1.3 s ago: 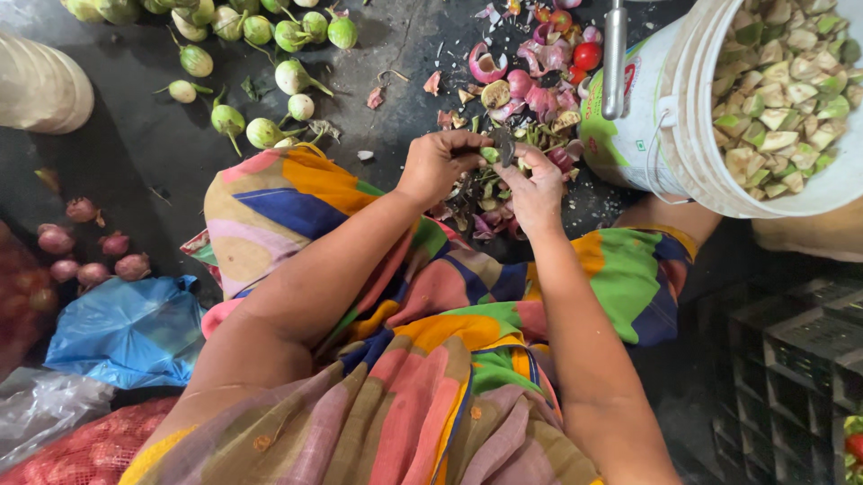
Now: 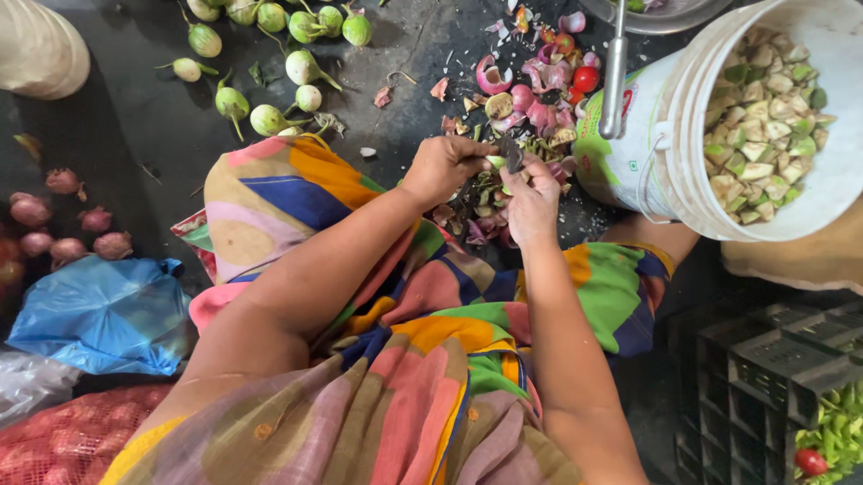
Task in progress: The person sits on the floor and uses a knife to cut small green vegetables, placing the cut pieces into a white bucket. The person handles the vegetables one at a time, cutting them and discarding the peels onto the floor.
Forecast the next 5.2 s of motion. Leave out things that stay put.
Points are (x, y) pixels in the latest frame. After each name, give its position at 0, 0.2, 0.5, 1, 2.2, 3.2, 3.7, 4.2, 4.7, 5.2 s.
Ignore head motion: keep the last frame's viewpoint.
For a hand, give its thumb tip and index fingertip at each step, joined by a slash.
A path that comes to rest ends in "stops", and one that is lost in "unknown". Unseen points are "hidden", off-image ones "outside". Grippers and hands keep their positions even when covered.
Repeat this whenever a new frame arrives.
cut green eggplant piece: (495, 162) (490, 163) (492, 168) (696, 190) hidden hidden hidden hidden hidden hidden
left hand: (487, 166)/(492, 149) (481, 163)/(485, 150) (476, 168)/(469, 162) (465, 177)/(464, 156) (483, 153)/(481, 145) (288, 136)/(291, 56) (318, 120)/(355, 63) (297, 125)/(292, 55) (308, 78)/(310, 25) (281, 44)/outside
right hand: (508, 170)/(513, 159) (500, 171)/(504, 164) (494, 173)/(491, 167) (691, 164)/(701, 155) (506, 161)/(510, 149) (801, 216)/(814, 215) (704, 207)/(750, 194) (669, 216)/(718, 196) (608, 261)/(631, 242) (565, 248)/(568, 244)

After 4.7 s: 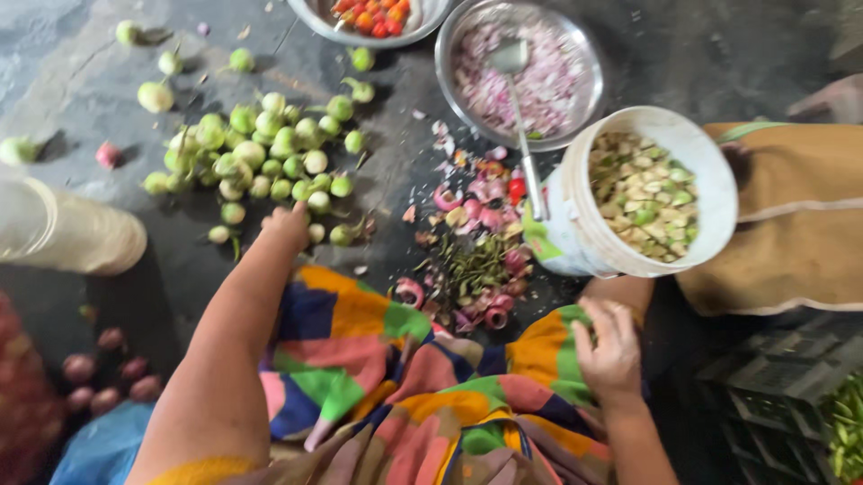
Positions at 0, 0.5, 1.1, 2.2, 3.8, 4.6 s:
small round green eggplant: hidden hidden (510, 399) (790, 401) hidden (419, 301)
small round green eggplant: hidden hidden hidden outside hidden (440, 282)
left hand: (307, 233)/(306, 196) (285, 211)/(254, 176) (491, 414)/(528, 386) (527, 324)/(534, 304) (477, 331)/(454, 300) (428, 246)/(460, 264)
right hand: (577, 324)/(587, 301) (550, 328)/(551, 324) (519, 333)/(478, 345) outside/(844, 413) (801, 216)/(789, 210) (451, 281)/(463, 263)

